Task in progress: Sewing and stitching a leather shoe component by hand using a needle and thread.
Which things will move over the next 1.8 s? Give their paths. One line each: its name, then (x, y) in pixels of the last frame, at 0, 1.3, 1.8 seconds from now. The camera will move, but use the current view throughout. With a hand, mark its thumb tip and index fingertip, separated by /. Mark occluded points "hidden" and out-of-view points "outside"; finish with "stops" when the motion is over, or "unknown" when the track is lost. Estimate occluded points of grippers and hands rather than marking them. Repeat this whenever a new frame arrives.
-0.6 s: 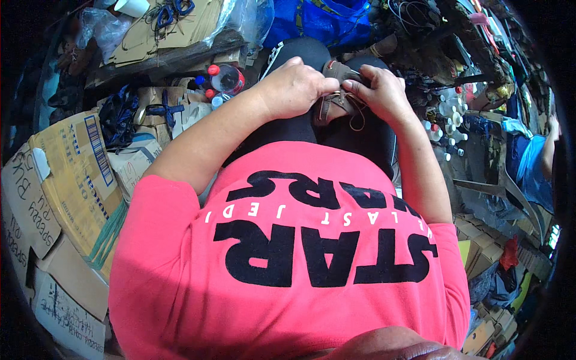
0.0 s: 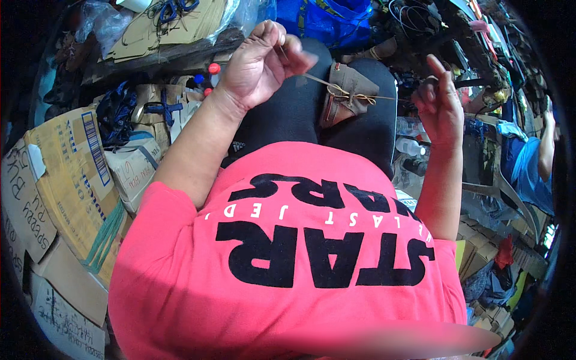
tan thread with needle: (340, 92) (358, 103) (359, 102)
left hand: (274, 28)/(279, 36) (348, 90)/(347, 71) (350, 91)/(349, 72)
right hand: (451, 75)/(427, 59) (387, 119)/(385, 111) (379, 113)/(376, 104)

